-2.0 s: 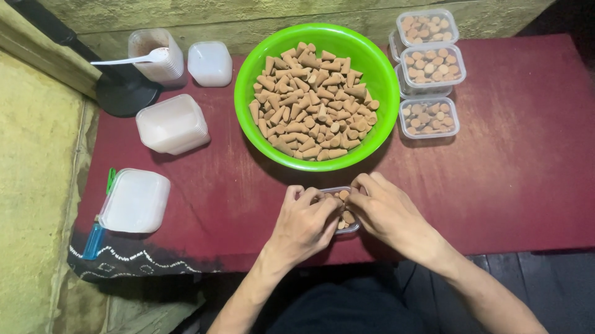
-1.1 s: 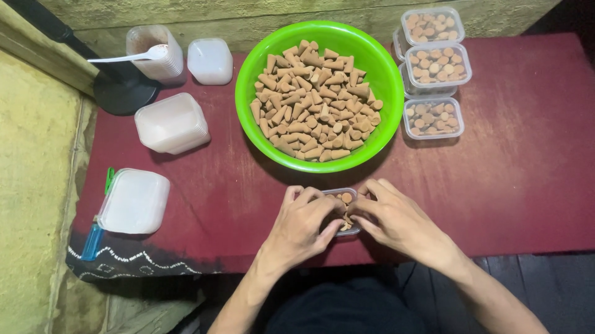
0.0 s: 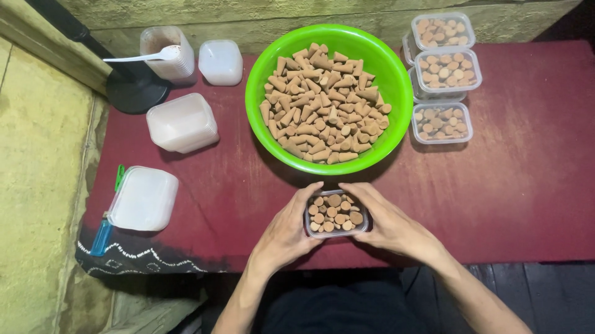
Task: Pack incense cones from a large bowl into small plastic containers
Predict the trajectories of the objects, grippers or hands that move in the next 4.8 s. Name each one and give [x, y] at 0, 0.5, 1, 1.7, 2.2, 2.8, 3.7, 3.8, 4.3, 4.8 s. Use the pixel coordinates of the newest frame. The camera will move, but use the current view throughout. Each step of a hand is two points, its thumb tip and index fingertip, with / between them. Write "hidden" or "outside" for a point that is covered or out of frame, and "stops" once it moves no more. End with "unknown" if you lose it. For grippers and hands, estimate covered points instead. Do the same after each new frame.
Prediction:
clear plastic container packed with cones: [336, 213] [336, 213] [336, 213] [334, 214] [334, 213] [337, 212] [333, 213] [333, 213] [324, 218] [310, 224]
left hand: [325, 240]/[323, 180] [327, 241]/[317, 181] [327, 238]/[319, 183] [326, 238]/[319, 184] [327, 237]/[319, 184] [327, 237]/[319, 183] [324, 239]/[314, 182] [325, 240]/[315, 182] [283, 233]/[264, 191] [163, 231]/[107, 227]
right hand: [352, 237]/[340, 184] [350, 242]/[344, 177] [348, 241]/[346, 182] [359, 210]/[363, 212] [365, 203]/[355, 201] [362, 201]/[359, 199] [358, 199]/[348, 184] [354, 199]/[349, 182] [313, 213]/[305, 205] [173, 195]/[170, 181]

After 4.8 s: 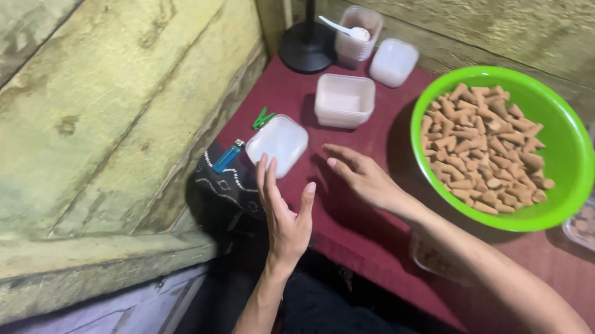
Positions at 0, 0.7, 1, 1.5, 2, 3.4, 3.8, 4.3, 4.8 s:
clear plastic container packed with cones: [439, 257] [439, 257] [439, 257] [439, 257] [439, 257] [469, 261] [475, 261] [476, 264] [491, 278]
clear plastic lid: [276, 146] [284, 146] [285, 145] [361, 159] [471, 225] [463, 259] [469, 259] [470, 262] [485, 275]
left hand: [312, 187]/[272, 159] [297, 162]/[249, 138] [302, 164]/[249, 139] [373, 196]/[314, 152] [497, 277]/[463, 186] [446, 236]/[454, 224] [481, 265]/[473, 230] [466, 307]/[478, 228] [478, 293]/[507, 247]
right hand: [330, 161]/[323, 146] [305, 128]/[297, 116] [307, 130]/[299, 117] [403, 152]/[389, 129] [510, 274]/[507, 221] [469, 293]/[485, 241] [468, 291]/[488, 241] [467, 296]/[487, 240] [482, 300]/[503, 255]

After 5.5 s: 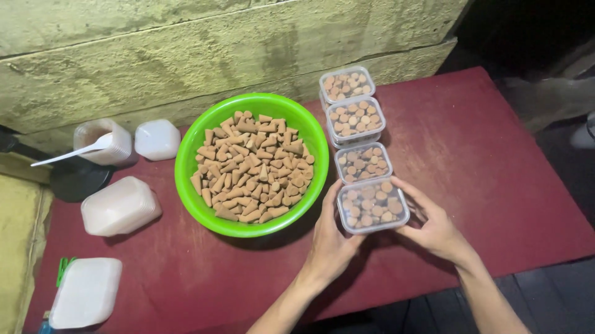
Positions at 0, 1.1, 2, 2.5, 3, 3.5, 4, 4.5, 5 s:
clear plastic container packed with cones: [373, 206] [371, 157] stops
clear plastic lid: [373, 205] [371, 157] stops
left hand: [373, 228]/[340, 180] [375, 181]/[335, 139] [378, 184]/[333, 137] [377, 183]/[332, 137] [383, 188]/[328, 145] [337, 246]/[314, 166] [206, 241]/[191, 168] [174, 192]/[181, 162] [197, 196]/[174, 169]
right hand: [389, 229]/[392, 179] [378, 186]/[398, 134] [360, 192]/[372, 146] [359, 189]/[372, 148] [383, 201]/[406, 129] [325, 195]/[303, 165] [251, 157]/[249, 133] [248, 162]/[256, 131] [311, 157]/[306, 121]

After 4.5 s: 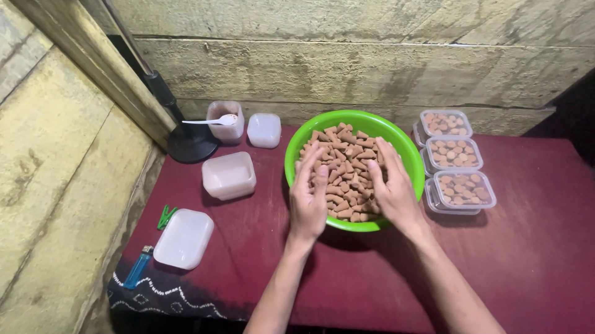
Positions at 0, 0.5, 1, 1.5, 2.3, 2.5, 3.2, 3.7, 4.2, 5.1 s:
clear rectangular plastic container: [228, 173] [228, 173] [228, 173] [228, 173] [228, 173] [228, 173] [227, 171] [223, 163] [216, 159] [338, 232]
left hand: [323, 166]/[324, 146] [296, 184]/[283, 156] [292, 183]/[280, 157] [292, 183]/[280, 157] [225, 177]/[207, 157] [214, 178]/[188, 172] [231, 183]/[200, 171] [229, 175]/[196, 166] [225, 174]/[189, 164] [332, 253]/[307, 217]
right hand: [371, 162]/[377, 139] [411, 175]/[412, 144] [409, 178]/[408, 146] [408, 179]/[405, 149] [283, 179]/[278, 156] [244, 181]/[252, 158] [239, 180]/[255, 159] [242, 173]/[248, 150] [233, 175]/[242, 142] [372, 262]/[377, 225]

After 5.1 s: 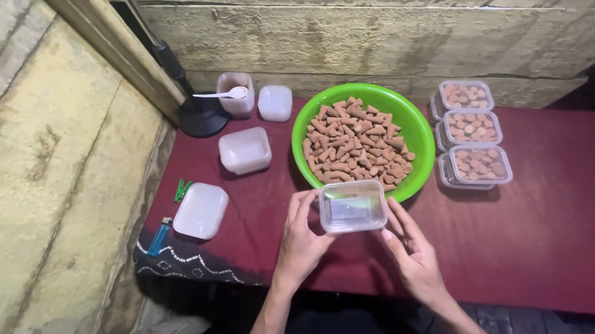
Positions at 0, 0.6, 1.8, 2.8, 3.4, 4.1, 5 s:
clear rectangular plastic container: [352, 206] [362, 237] stops
left hand: [346, 226]/[322, 192] [357, 252]/[340, 219] [362, 253]/[342, 217] [339, 147]/[349, 129] [360, 155]/[364, 145] [364, 159]/[368, 152] [358, 220]/[359, 215]
right hand: [385, 235]/[391, 199] [388, 264]/[395, 233] [385, 252]/[390, 223] [393, 150]/[393, 141] [402, 141]/[396, 130] [398, 142]/[396, 128] [387, 208]/[381, 196]

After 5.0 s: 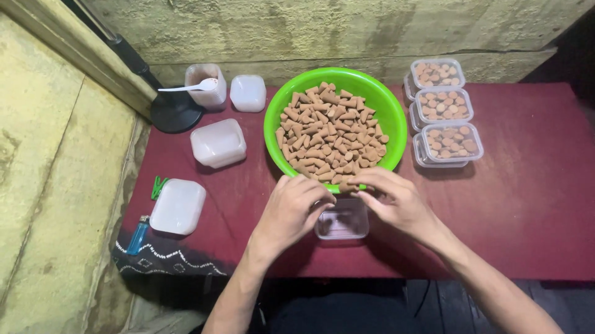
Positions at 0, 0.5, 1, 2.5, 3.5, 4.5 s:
brown incense cone: [350, 186] [346, 210] [340, 211] [348, 212] hidden [354, 209]
left hand: [330, 206]/[330, 201] [325, 213]/[326, 210] [320, 213]/[321, 208] [328, 244]/[329, 202] [328, 242]/[330, 200] [318, 138]/[322, 136]
right hand: [357, 192]/[350, 181] [350, 218]/[341, 208] [345, 217]/[338, 208] [352, 217]/[352, 212] [350, 217]/[351, 221] [371, 158]/[369, 154]

